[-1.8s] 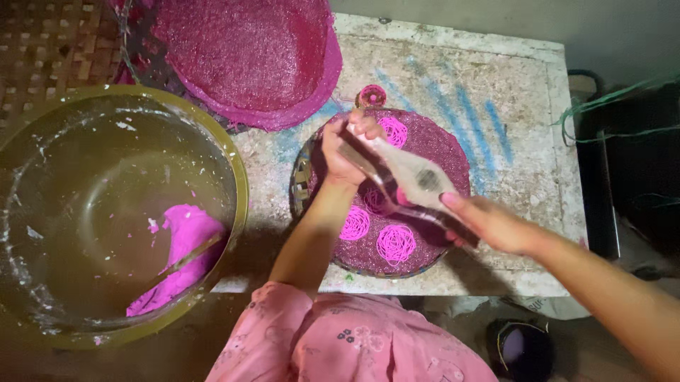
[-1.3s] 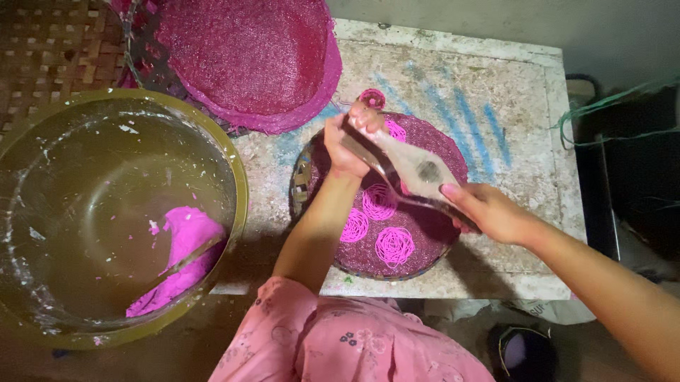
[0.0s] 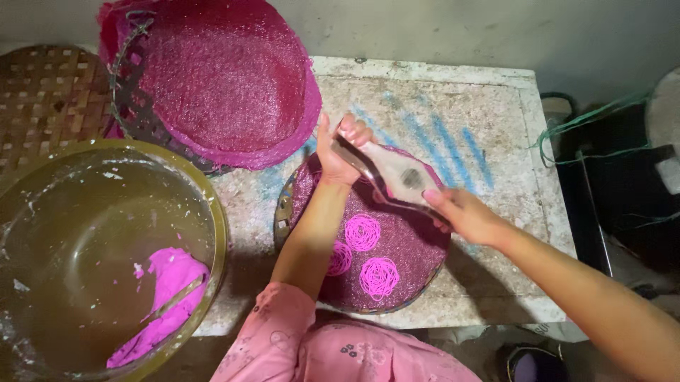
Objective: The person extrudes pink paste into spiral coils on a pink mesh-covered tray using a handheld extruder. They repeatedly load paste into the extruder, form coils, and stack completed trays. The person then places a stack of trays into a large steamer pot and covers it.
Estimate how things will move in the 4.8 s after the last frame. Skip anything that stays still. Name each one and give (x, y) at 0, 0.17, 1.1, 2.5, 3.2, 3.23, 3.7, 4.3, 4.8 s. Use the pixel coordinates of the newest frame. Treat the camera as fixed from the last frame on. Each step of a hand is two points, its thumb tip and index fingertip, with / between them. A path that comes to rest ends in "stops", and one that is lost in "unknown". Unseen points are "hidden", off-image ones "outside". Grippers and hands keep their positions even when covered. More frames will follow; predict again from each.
wooden handheld paste extruder: (404, 180) (410, 184) (418, 167) (427, 219) (437, 197) (440, 196) (451, 204) (437, 185) (451, 179)
left hand: (322, 114)/(342, 132) (330, 117)/(348, 135) (373, 140)/(392, 160) (352, 153)/(366, 173) (385, 195)/(388, 185) (386, 202)/(387, 184) (389, 132)/(401, 148) (387, 122)/(388, 143) (375, 132)/(413, 134)
right hand: (430, 193)/(436, 223) (440, 193)/(443, 221) (447, 180)/(449, 205) (456, 229)/(464, 254) (465, 217)/(470, 237) (468, 217)/(473, 238) (482, 215)/(481, 240) (469, 197)/(471, 207) (483, 192)/(486, 203)

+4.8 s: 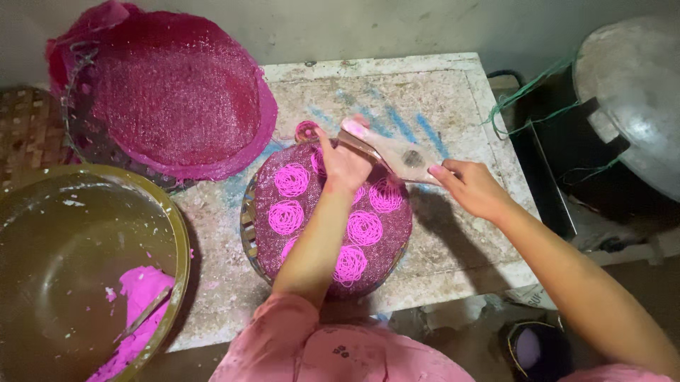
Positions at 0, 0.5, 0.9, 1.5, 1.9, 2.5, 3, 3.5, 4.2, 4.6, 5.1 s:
wooden handheld paste extruder: (404, 162) (419, 152) (467, 200) (447, 256) (454, 255) (447, 246) (447, 249) (462, 257) outside (12, 373) (34, 330)
dark red round mesh sheet: (175, 93) (175, 93) (175, 93) (179, 85) (204, 86) (219, 79) (324, 191) (325, 216) (313, 199) stops
left hand: (327, 128)/(362, 125) (381, 150)/(389, 151) (291, 133)/(293, 116) (201, 129)/(192, 120) (235, 105)/(231, 99) (218, 84)/(210, 79) (344, 241)/(361, 223) (354, 300)/(356, 249) (168, 379)/(177, 367) (41, 381)/(59, 350) (66, 340)/(61, 332)
right hand: (432, 170)/(440, 181) (445, 169)/(450, 184) (479, 229)/(454, 238) (452, 280)/(433, 256) (459, 273)/(435, 257) (452, 264)/(426, 254) (453, 268)/(425, 254) (448, 278)/(429, 271) outside/(188, 366) (149, 303)/(127, 288) (176, 288)/(163, 266)

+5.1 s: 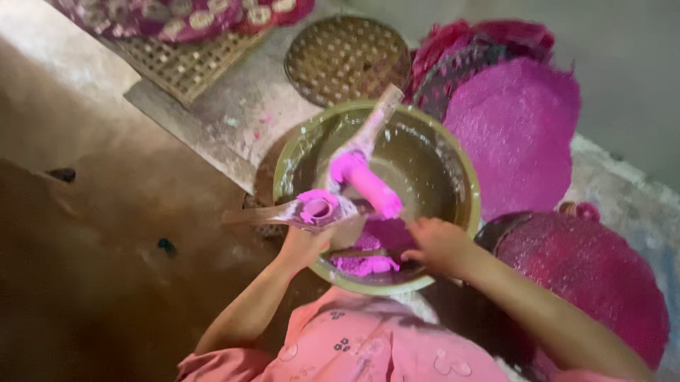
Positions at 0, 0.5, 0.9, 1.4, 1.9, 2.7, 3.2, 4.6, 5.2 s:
wooden handheld paste extruder: (329, 202) (320, 221) (318, 221) (318, 220) (319, 218) (329, 192) (365, 206) (333, 163) (352, 201)
flat wooden spatula stick: (367, 254) (402, 205) (387, 261) (380, 269) (379, 262) (422, 216) (390, 233) (371, 207) (376, 227)
left hand: (340, 224)/(339, 217) (338, 225)/(323, 199) (340, 221)/(315, 189) (338, 220)/(313, 190) (340, 218)/(316, 188) (343, 205)/(331, 174) (360, 220)/(363, 203) (339, 170)/(312, 131) (358, 223)/(358, 205)
right hand: (413, 249)/(412, 224) (414, 218)/(420, 215) (404, 264)/(399, 260) (413, 277)/(395, 263) (404, 275)/(390, 259) (448, 222)/(433, 212) (435, 248)/(417, 227) (401, 219)/(390, 201) (419, 235)/(402, 218)

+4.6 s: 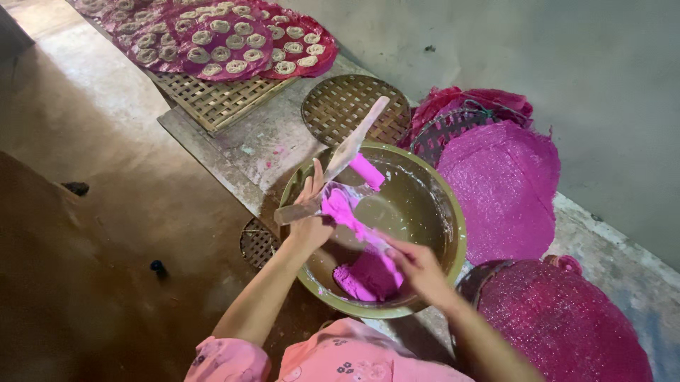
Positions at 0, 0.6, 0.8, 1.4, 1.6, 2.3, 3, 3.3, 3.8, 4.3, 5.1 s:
wooden handheld paste extruder: (336, 193) (349, 230) (349, 229) (332, 198) (324, 194) (332, 199) (303, 201) (393, 252) (515, 374) outside (587, 366)
flat wooden spatula stick: (367, 235) (369, 248) (372, 235) (336, 204) (363, 216) (412, 212) (374, 254) (386, 260) (406, 271) stops
left hand: (340, 200)/(321, 163) (354, 251)/(355, 234) (353, 249)/(356, 213) (340, 210)/(329, 182) (333, 206)/(324, 178) (329, 228)/(337, 217) (306, 231)/(312, 219) (373, 292)/(393, 277) (488, 378)/(497, 356) (587, 374)/(631, 335) (516, 264)/(532, 275)
right hand: (393, 249)/(384, 232) (407, 261)/(392, 243) (413, 249)/(395, 230) (377, 243)/(362, 214) (394, 251)/(379, 223) (440, 231)/(431, 212) (402, 267)/(392, 254) (480, 253)/(477, 199) outside outside outside

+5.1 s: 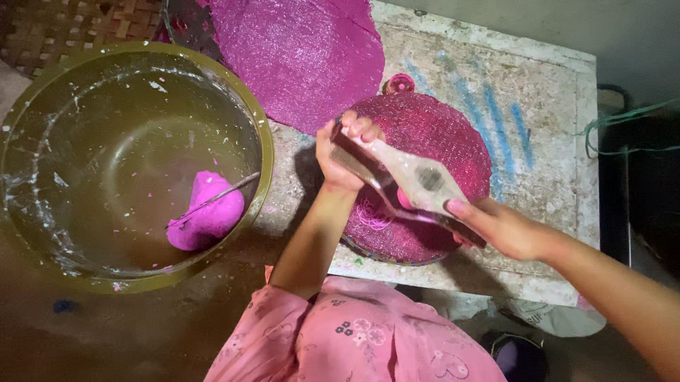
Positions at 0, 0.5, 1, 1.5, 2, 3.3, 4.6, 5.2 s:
wooden handheld paste extruder: (416, 187) (419, 175) (419, 170) (398, 186) (386, 152) (412, 120) (399, 93) (412, 83)
left hand: (326, 121)/(343, 125) (333, 109)/(355, 113) (357, 159)/(375, 170) (294, 113)/(350, 103) (286, 95)/(312, 105) (342, 150)/(347, 129) (315, 41)/(341, 47) (361, 93)/(358, 75)
right hand: (450, 204)/(457, 245) (455, 195)/(461, 230) (453, 191)/(445, 211) (445, 187)/(424, 213) (416, 158)/(430, 190) (441, 138)/(435, 160) (428, 103)/(426, 120) (437, 99)/(441, 126)

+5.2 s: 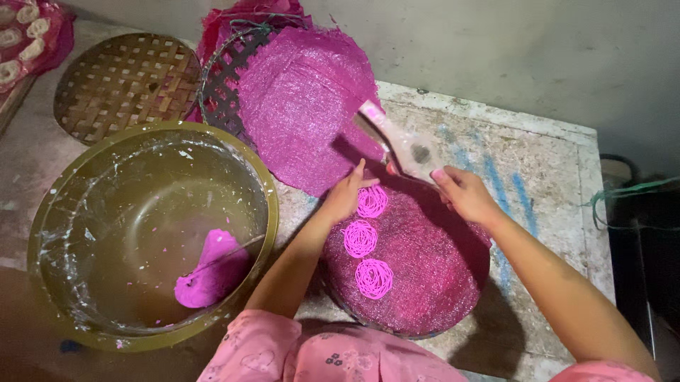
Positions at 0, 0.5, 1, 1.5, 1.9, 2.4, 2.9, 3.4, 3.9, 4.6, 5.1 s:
wooden handheld paste extruder: (412, 156) (422, 175) (428, 162) (433, 155) (438, 156) (460, 142) (305, 324) (147, 295) (170, 229) (109, 235) (92, 271)
flat wooden spatula stick: (226, 256) (226, 256) (226, 256) (226, 256) (226, 256) (226, 256) (226, 256) (226, 256) (226, 256) (215, 255) (208, 254)
left hand: (364, 164)/(363, 147) (370, 115)/(381, 122) (376, 105)/(376, 124) (376, 102)/(388, 115) (406, 128)/(426, 156) (406, 170)/(406, 134) (308, 339)/(332, 311) (151, 285)/(169, 276) (179, 263)/(191, 249) (130, 241)/(108, 221) (118, 263)/(59, 241)
right hand: (435, 172)/(441, 195) (452, 186)/(454, 218) (449, 173)/(457, 190) (458, 169)/(464, 177) (465, 171)/(469, 191) (478, 167)/(477, 187) (375, 346)/(376, 278) (259, 338)/(280, 305) (175, 220)/(132, 191) (126, 258)/(106, 245) (240, 253)/(224, 236)

